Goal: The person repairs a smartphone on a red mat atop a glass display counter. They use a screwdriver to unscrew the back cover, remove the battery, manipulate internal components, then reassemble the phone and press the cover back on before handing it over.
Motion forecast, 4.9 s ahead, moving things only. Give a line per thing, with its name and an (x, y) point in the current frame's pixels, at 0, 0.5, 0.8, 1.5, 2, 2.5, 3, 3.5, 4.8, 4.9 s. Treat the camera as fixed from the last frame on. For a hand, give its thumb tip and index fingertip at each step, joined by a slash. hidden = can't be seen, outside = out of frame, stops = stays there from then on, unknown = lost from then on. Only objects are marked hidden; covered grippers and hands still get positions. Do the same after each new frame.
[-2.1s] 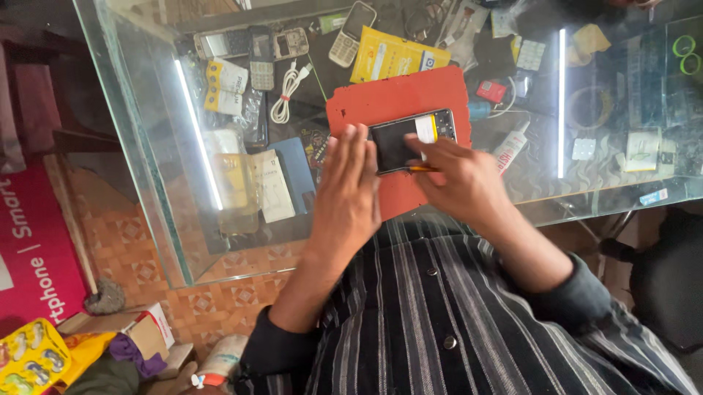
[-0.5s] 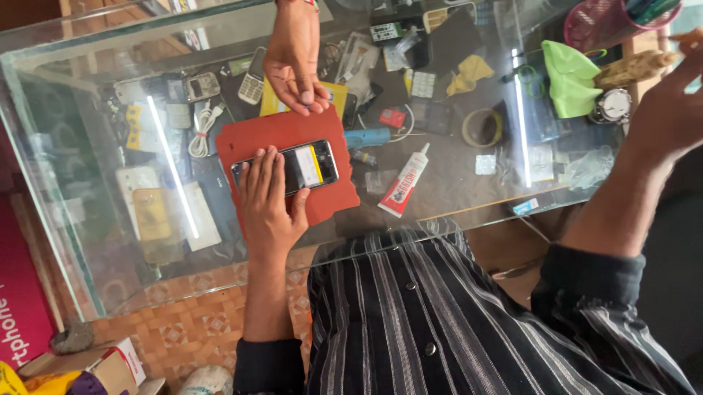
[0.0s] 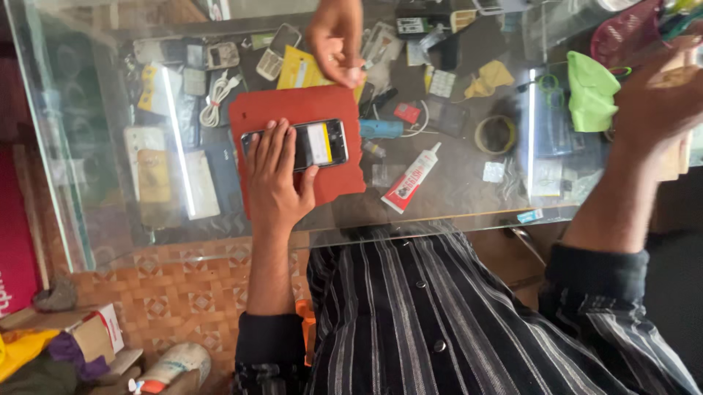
black-screen smartphone: (294, 147) (306, 155) (305, 162) (274, 181) (284, 183) (292, 180) (296, 183) (293, 181) (282, 175) (280, 170)
iridescent silver phone back cover: hidden hidden (429, 170) (299, 200) (277, 184) (287, 181) (292, 184) (289, 181) (278, 174) (276, 169)
left hand: (312, 164)/(291, 127) (331, 175)/(307, 138) (324, 197)/(289, 145) (257, 219)/(192, 165) (258, 216)/(221, 169) (256, 213)/(246, 188) (241, 211)/(238, 193) (246, 213)/(249, 189) (253, 187)/(266, 167) (252, 183)/(263, 168)
right hand: (632, 50)/(655, 23) (556, 30)/(564, 9) (443, 124)/(434, 123) (276, 183)/(265, 149) (274, 209)/(258, 177) (297, 214)/(276, 189) (298, 215)/(276, 203) (279, 218)/(253, 200) (312, 179)/(282, 173) (311, 169)/(284, 163)

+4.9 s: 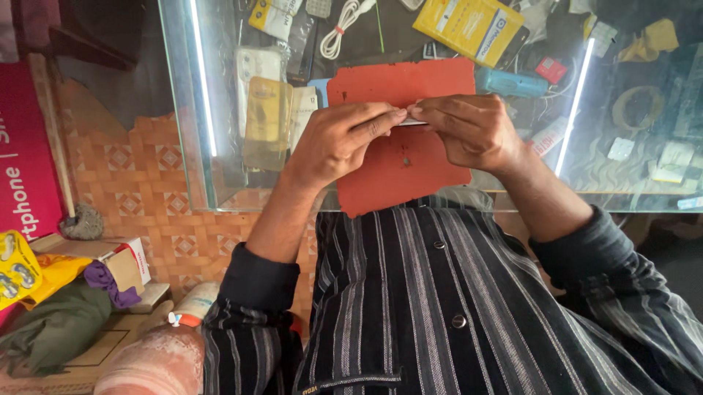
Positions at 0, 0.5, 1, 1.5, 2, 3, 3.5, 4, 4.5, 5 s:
black-screen smartphone: (409, 118) (418, 116) (421, 139) (433, 129) (422, 130) (378, 142) (386, 139) (407, 125) (416, 123) (402, 126)
iridescent silver phone back cover: (409, 117) (419, 113) (420, 137) (434, 126) (423, 128) (379, 139) (387, 137) (408, 122) (417, 120) (403, 123)
left hand: (376, 130)/(402, 114) (387, 124)/(392, 112) (406, 149)/(414, 118) (423, 136)/(413, 127) (420, 141)/(398, 134) (372, 153)/(360, 141) (376, 145)/(388, 124) (372, 139)/(395, 118) (403, 133)/(402, 122) (368, 139)/(395, 116)
right hand: (440, 122)/(423, 111) (443, 119)/(440, 102) (458, 138)/(436, 119) (459, 131)/(463, 117) (463, 124)/(476, 113) (408, 156)/(421, 123) (414, 141)/(411, 131) (441, 126)/(440, 107) (440, 127)/(442, 113) (442, 123)/(432, 109)

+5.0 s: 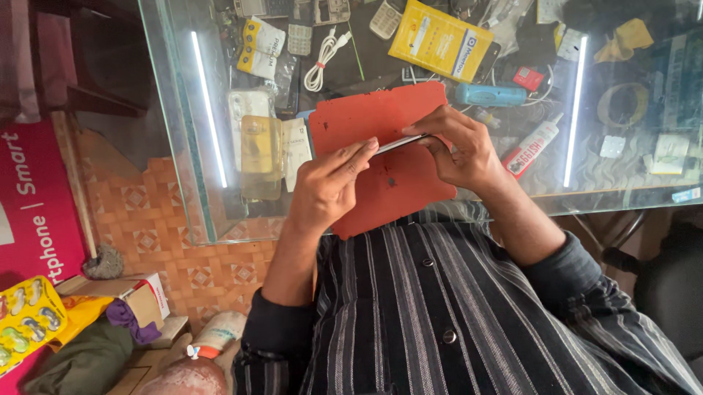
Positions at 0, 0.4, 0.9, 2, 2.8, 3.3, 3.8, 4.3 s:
black-screen smartphone: (387, 147) (399, 162) (392, 154) (358, 172) (387, 160) (377, 159) (394, 135) (442, 101)
iridescent silver phone back cover: (387, 145) (389, 148) (392, 152) (358, 170) (387, 158) hidden hidden hidden
left hand: (356, 163)/(377, 140) (382, 168)/(384, 146) (368, 171)/(368, 152) (370, 174)/(363, 158) (365, 168)/(362, 158) (364, 155)/(360, 148) (346, 135)/(335, 113) (347, 126)/(341, 103)
right hand: (426, 140)/(413, 129) (421, 167)/(410, 161) (420, 147)/(408, 133) (396, 170)/(396, 149) (423, 152)/(418, 141) (400, 172)/(389, 154) (408, 139)/(406, 112) (482, 92)/(479, 80)

